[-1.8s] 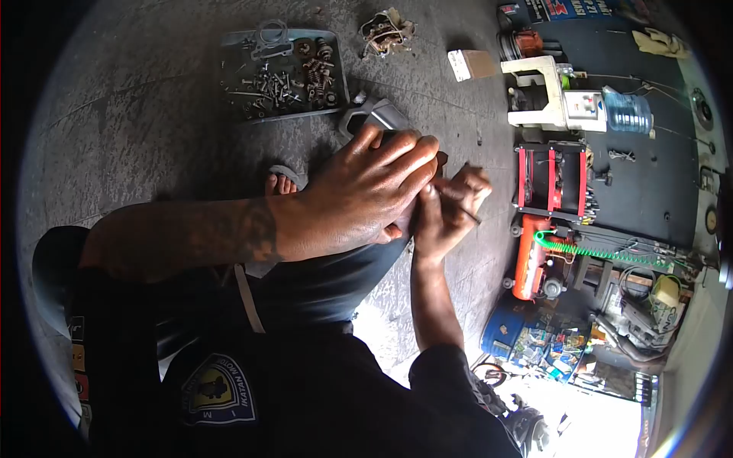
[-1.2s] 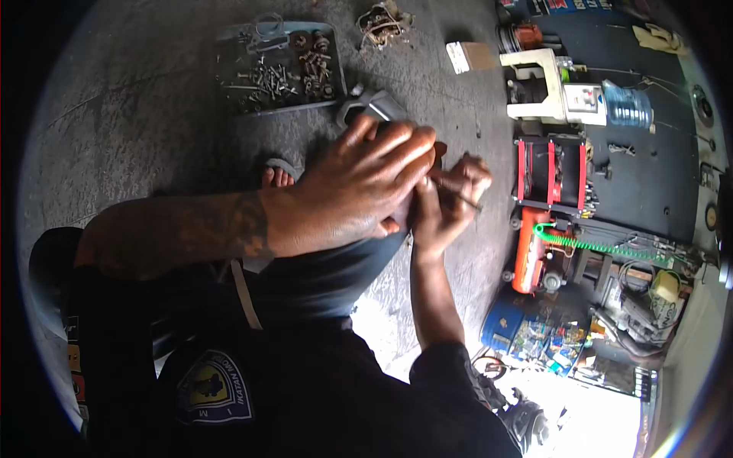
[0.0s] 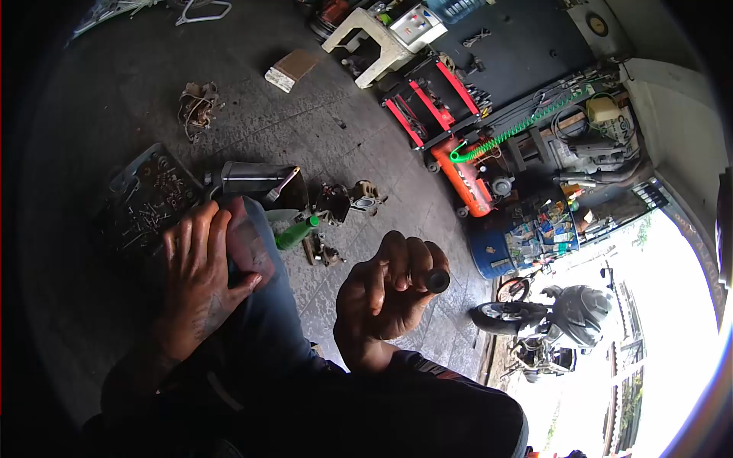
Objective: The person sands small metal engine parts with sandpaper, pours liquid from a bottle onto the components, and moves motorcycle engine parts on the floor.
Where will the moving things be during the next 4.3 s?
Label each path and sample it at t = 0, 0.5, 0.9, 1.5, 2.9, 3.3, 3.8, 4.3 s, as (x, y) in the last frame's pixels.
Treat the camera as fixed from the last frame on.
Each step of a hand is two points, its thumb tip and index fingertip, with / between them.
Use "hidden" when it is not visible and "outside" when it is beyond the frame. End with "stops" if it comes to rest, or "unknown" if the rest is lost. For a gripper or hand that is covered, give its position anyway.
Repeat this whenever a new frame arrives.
metal engine valve: (436, 281) (443, 288) (441, 293) (284, 235) (275, 246) (273, 253) (274, 219) (274, 247)
right hand: (445, 294)/(445, 270) (449, 305)/(452, 277) (444, 307)/(446, 277) (263, 245)/(262, 234) (253, 239)/(249, 240) (251, 244)/(248, 244) (256, 232)/(250, 234) (257, 237)/(249, 243)

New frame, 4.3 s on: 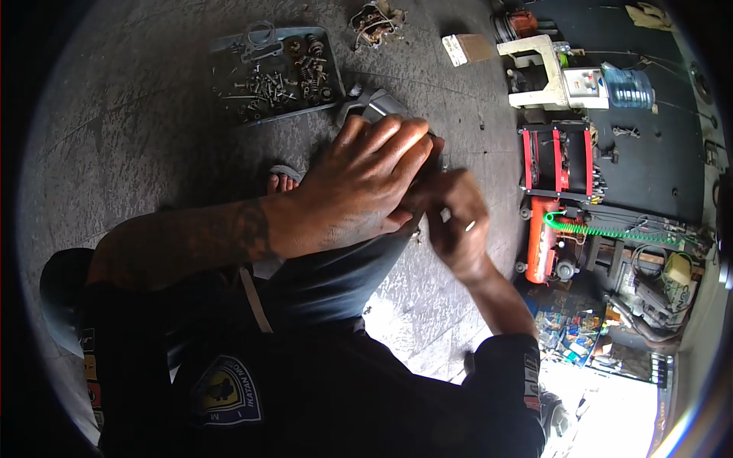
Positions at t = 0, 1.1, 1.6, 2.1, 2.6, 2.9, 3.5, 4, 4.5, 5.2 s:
metal engine valve: (444, 213) (435, 222) (454, 193) (446, 210) (444, 207) (446, 211) (500, 157) (581, 290) (563, 330) (458, 210)
right hand: (428, 191)/(426, 192) (429, 181)/(428, 181) (426, 184)/(426, 185) (436, 186)/(430, 183) (422, 194)/(421, 193) (434, 182)/(430, 181) (476, 156)/(477, 155) (582, 304)/(579, 288) (565, 341)/(569, 327) (435, 194)/(446, 190)

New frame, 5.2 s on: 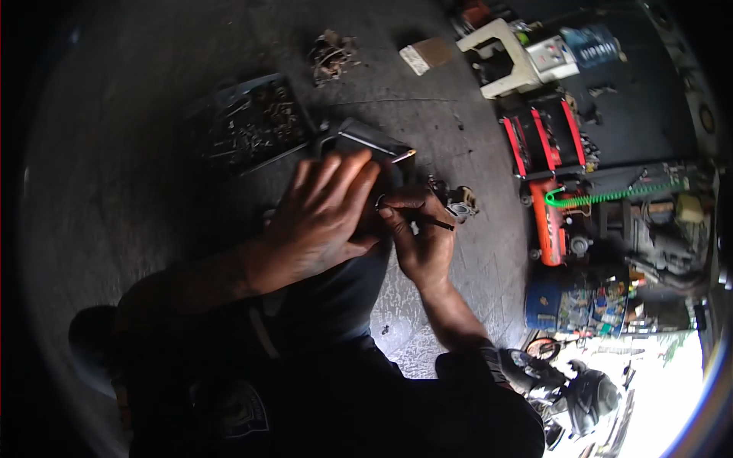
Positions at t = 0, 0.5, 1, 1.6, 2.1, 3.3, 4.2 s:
metal engine valve: (415, 215) (411, 199) (399, 226) (408, 209) (395, 238) (403, 224) (385, 244)
right hand: (390, 206)/(398, 200) (381, 207)/(378, 208) (384, 206)/(379, 206) (393, 204)/(382, 207) (396, 205)/(384, 202) (391, 203)/(383, 202) (385, 209)/(377, 210)

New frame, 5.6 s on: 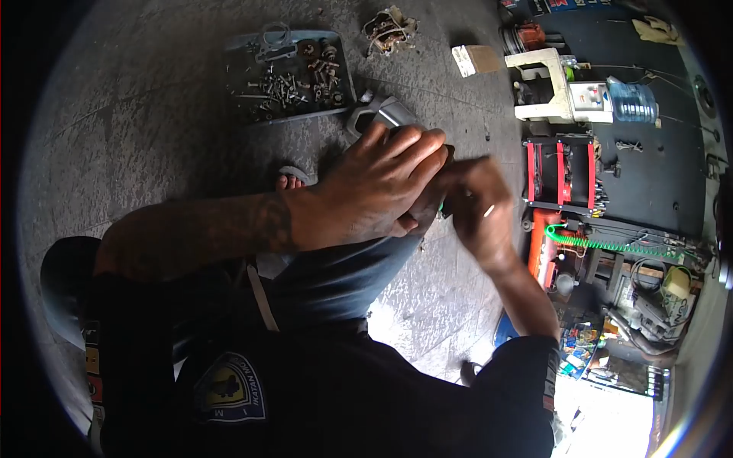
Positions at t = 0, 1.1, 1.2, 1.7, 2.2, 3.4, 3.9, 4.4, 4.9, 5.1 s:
metal engine valve: (465, 195) (493, 170) (570, 161) (559, 275) (542, 266) (518, 275) (514, 288) (511, 216) (458, 207) (466, 208)
reddish sandpaper piece: (429, 195) (432, 192) (432, 195) (458, 209) hidden hidden hidden (442, 217) (433, 197) (432, 201)
left hand: (409, 224)/(442, 150) (407, 220)/(441, 150) (407, 226)/(445, 152) (466, 234)/(485, 175) (513, 250)/(542, 213) (519, 305)/(544, 272) (520, 320)/(552, 286) (470, 185)/(479, 156) (414, 217)/(445, 154) (411, 223)/(444, 158)
right hand: (444, 196)/(436, 197) (476, 173)/(478, 167) (541, 147)/(548, 147) (559, 290)/(560, 274) (545, 290)/(547, 265) (498, 279)/(500, 258) (501, 275)/(499, 253) (481, 202)/(488, 197) (438, 195)/(449, 190) (444, 191)/(453, 190)

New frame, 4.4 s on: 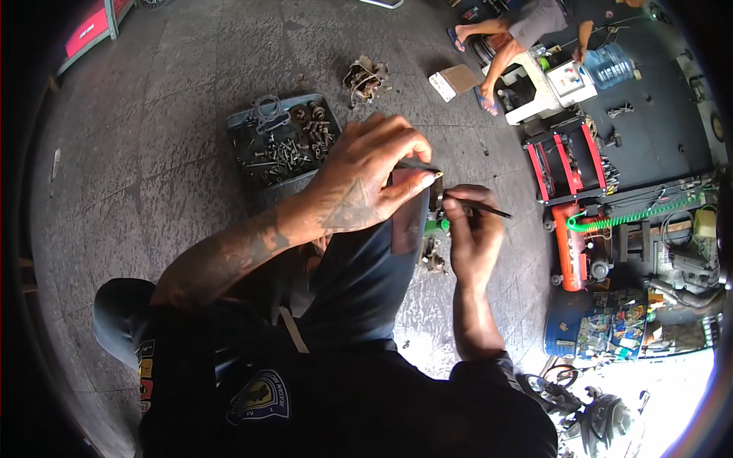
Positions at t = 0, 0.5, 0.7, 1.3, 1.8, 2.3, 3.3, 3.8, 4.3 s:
metal engine valve: (475, 206) (436, 214) (442, 212) (438, 219) (439, 211) (426, 232) (481, 198) (464, 180) (453, 184)
reddish sandpaper piece: (407, 220) (406, 209) (408, 213) (408, 207) (408, 210) (411, 202) (399, 216) stops
left hand: (423, 189)/(421, 164) (400, 231)/(407, 173) (400, 237)/(407, 176) (400, 236)/(406, 178) (399, 235)/(407, 176) (399, 235)/(406, 176) (443, 181)/(453, 143) (429, 163)/(433, 137) (450, 196)/(457, 152)
right hand: (445, 202)/(451, 196) (417, 208)/(425, 202) (420, 204)/(426, 200) (420, 210)/(421, 206) (411, 214)/(417, 212) (414, 209)/(420, 204) (464, 195)/(471, 180) (466, 197)/(480, 190) (434, 190)/(446, 177)

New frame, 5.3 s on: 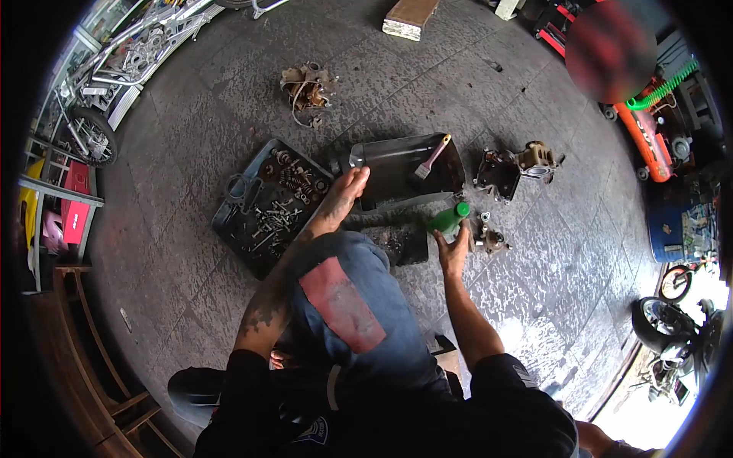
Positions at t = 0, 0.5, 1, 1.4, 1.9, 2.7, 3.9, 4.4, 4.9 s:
metal engine valve: (357, 164) (388, 155) (394, 163) (398, 165) (398, 166) (397, 168) (394, 153) hidden hidden
green plastic bottle: (448, 220) (466, 184) (455, 186) (457, 181) (456, 182) (455, 185) (453, 229) (468, 237) (461, 229)
left hand: (362, 172)/(362, 184) (387, 155)/(390, 152) (394, 165)/(396, 158) (397, 167)/(401, 161) (398, 166)/(400, 164) (400, 165)/(403, 167) (395, 162)/(390, 158) (375, 162)/(374, 158) (232, 206)/(230, 205)
right hand: (436, 232)/(462, 216) (473, 216)/(486, 181) (473, 212)/(476, 173) (474, 208)/(478, 170) (474, 207)/(476, 167) (471, 212)/(476, 175) (435, 245)/(462, 231) (450, 244)/(476, 234) (446, 234)/(472, 223)

